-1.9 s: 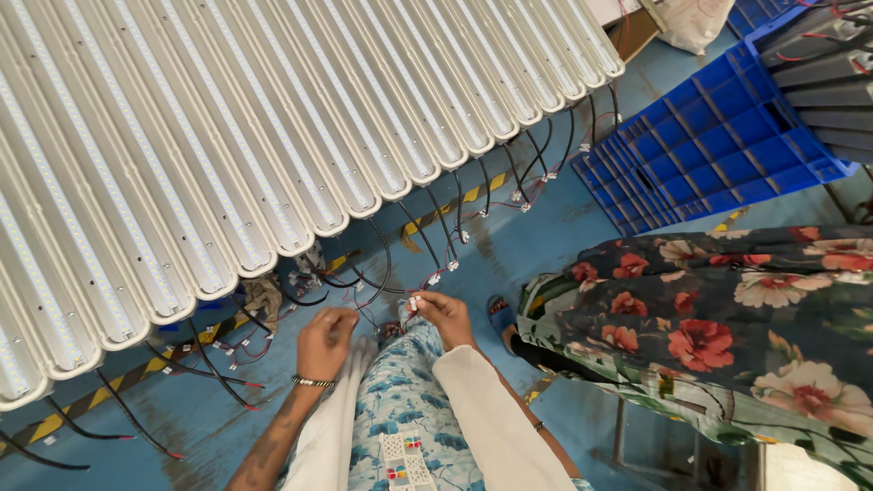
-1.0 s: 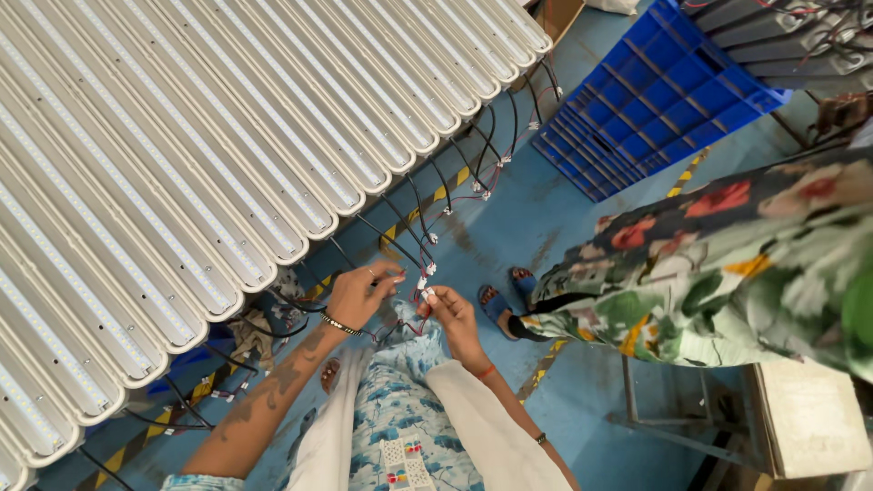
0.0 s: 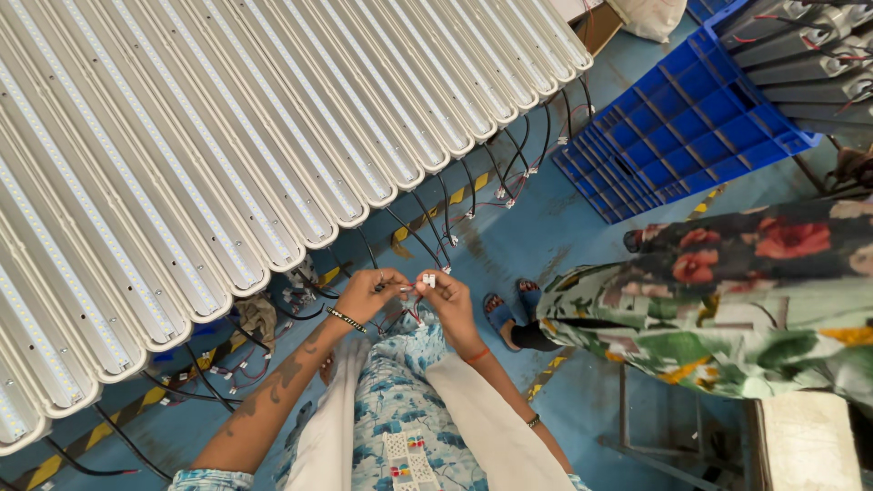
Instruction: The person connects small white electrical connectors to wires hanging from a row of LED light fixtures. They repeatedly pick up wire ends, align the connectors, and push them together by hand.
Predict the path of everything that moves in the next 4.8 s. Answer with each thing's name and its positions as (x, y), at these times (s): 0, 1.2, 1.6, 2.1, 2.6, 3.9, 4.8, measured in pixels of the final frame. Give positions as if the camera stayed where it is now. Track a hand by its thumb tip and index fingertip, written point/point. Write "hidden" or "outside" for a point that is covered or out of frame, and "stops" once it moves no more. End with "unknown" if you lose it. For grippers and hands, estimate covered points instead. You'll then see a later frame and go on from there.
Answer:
small white push connector: (428, 280) (425, 296) (421, 299) (420, 307) (408, 313) (401, 297) (394, 294)
left hand: (404, 288)/(408, 288) (403, 287)/(408, 282) (404, 289)/(407, 287) (401, 297)/(406, 296) (399, 305)/(402, 305) (384, 296)/(385, 295) (379, 293)/(381, 292)
right hand: (419, 286)/(415, 280) (425, 298)/(420, 300) (424, 302)/(416, 295) (419, 310)/(417, 305) (411, 313)/(409, 308) (406, 294)/(397, 294) (398, 291)/(390, 294)

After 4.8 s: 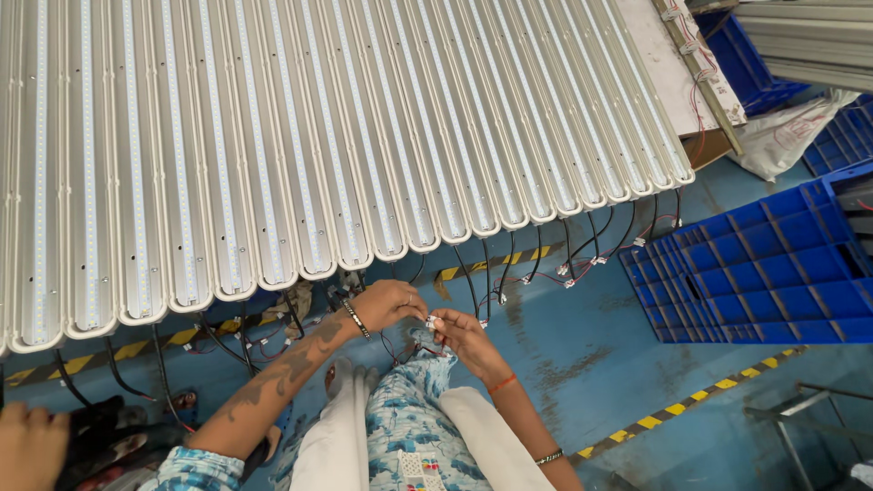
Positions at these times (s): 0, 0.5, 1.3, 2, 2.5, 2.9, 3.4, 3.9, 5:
small white push connector: (432, 322) (436, 315) (441, 313) (438, 312) (439, 314) (439, 314) (439, 317) (444, 323) (451, 323)

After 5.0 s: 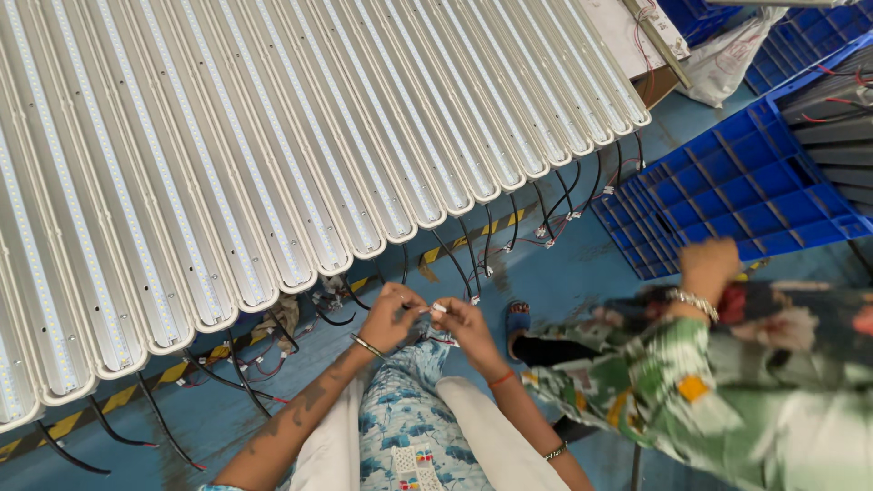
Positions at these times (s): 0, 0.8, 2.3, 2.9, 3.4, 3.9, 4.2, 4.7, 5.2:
small white push connector: (438, 310) (440, 311) (436, 313) (428, 307) (413, 296) (409, 307) (411, 308) (433, 288) (443, 314)
black light fixture cable: (405, 269) (404, 270) (406, 255) (395, 258) (391, 259) (389, 265) (387, 264) (390, 277) (400, 290)
left hand: (422, 312)/(423, 308) (422, 300)/(421, 298) (419, 313)/(423, 309) (419, 305)/(421, 303) (421, 297)/(418, 295) (418, 318)/(417, 315) (417, 320)/(418, 317) (400, 317)/(401, 314) (401, 326)/(405, 325)
right hand: (436, 314)/(432, 312) (437, 313)/(436, 297) (430, 320)/(427, 311) (431, 315)/(428, 308) (440, 305)/(427, 302) (433, 323)/(429, 319) (432, 329)/(428, 322) (445, 309)/(443, 307) (446, 329)/(442, 318)

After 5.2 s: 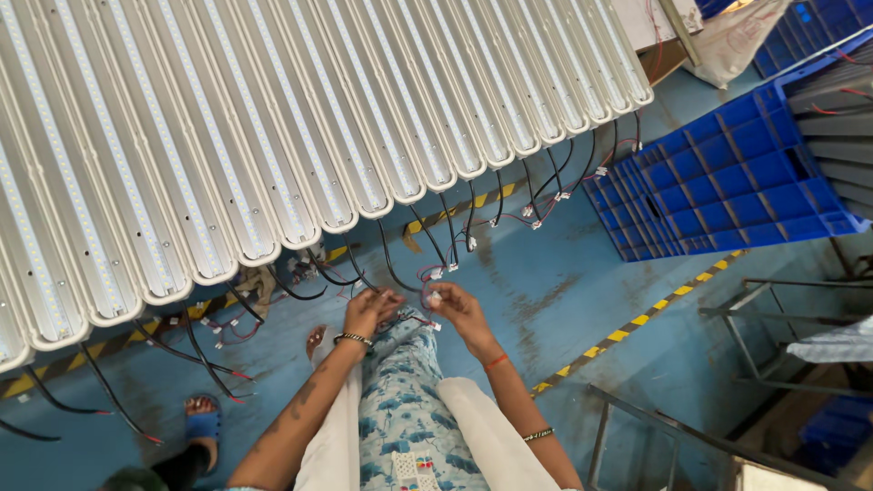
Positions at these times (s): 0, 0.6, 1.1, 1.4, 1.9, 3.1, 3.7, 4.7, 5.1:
small white push connector: (434, 297) (416, 320) (392, 303) stops
small white push connector: hidden (402, 373) (423, 354) (399, 337) (400, 326) (397, 315) (413, 318) (427, 315) (433, 303)
black light fixture cable: (359, 270) (359, 270) (359, 270) (359, 270) (359, 270) (331, 263) (345, 264) (365, 261) (364, 255)
left hand: (387, 293)/(391, 292) (392, 324)/(395, 313) (403, 344)/(409, 319) (402, 349)/(401, 336) (384, 318)/(392, 315) (381, 297)/(378, 280) (389, 301)/(379, 280) (396, 304)/(389, 277) (400, 295)/(402, 296)
right hand: (434, 301)/(430, 289) (401, 372)/(389, 358) (429, 347)/(425, 343) (415, 338)/(411, 334) (396, 333)/(399, 325) (398, 318)/(394, 315) (418, 321)/(410, 317) (404, 311)/(402, 315) (419, 298)/(416, 299)

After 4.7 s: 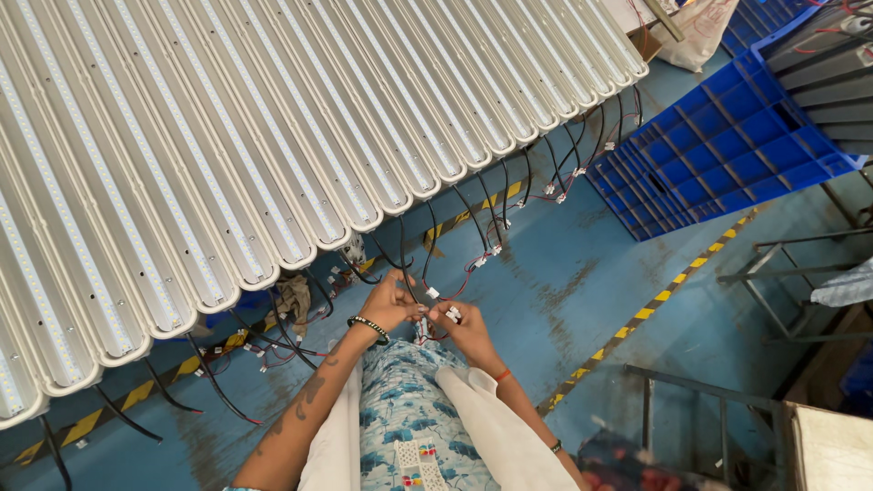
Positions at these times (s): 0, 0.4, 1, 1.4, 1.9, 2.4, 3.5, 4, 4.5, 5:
small white push connector: (454, 314) (459, 301) (444, 299) (437, 303) (434, 305) (434, 304) (431, 314) (429, 308) (430, 302) (428, 296)
left hand: (422, 308)/(411, 284) (424, 299)/(427, 301) (422, 289)/(425, 293) (419, 290)/(421, 293) (420, 295)/(419, 299) (418, 294)/(420, 297) (419, 301)/(419, 304) (423, 295)/(423, 300) (420, 295)/(421, 297) (419, 285)/(421, 288)
right hand: (431, 313)/(430, 318) (444, 298)/(441, 300) (445, 299)/(440, 296) (440, 305)/(433, 298) (445, 300)/(429, 295) (438, 308)/(433, 301) (430, 315)/(429, 307) (433, 309)/(428, 302) stops

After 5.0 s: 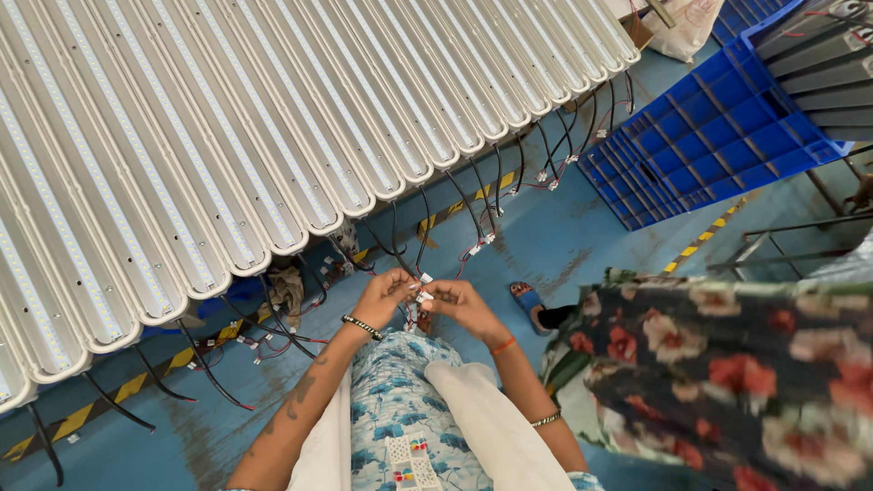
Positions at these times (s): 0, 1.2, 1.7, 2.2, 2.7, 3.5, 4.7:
small white push connector: (423, 296) (435, 302) (434, 304) (431, 302) (436, 289) (451, 303) (464, 305)
black light fixture cable: (396, 240) (394, 255) (394, 257) (396, 252) (392, 250) (407, 255) hidden
left hand: (414, 285)/(416, 288) (424, 296)/(423, 298) (427, 296)/(426, 297) (419, 295)/(418, 298) (411, 328)/(401, 303) (414, 362)/(407, 363) (412, 351)/(415, 339)
right hand: (425, 306)/(417, 297) (427, 309)/(426, 302) (443, 306)/(433, 303) (425, 308)/(423, 301) (433, 293)/(428, 292) (451, 307)/(451, 298) (465, 312)/(458, 304)

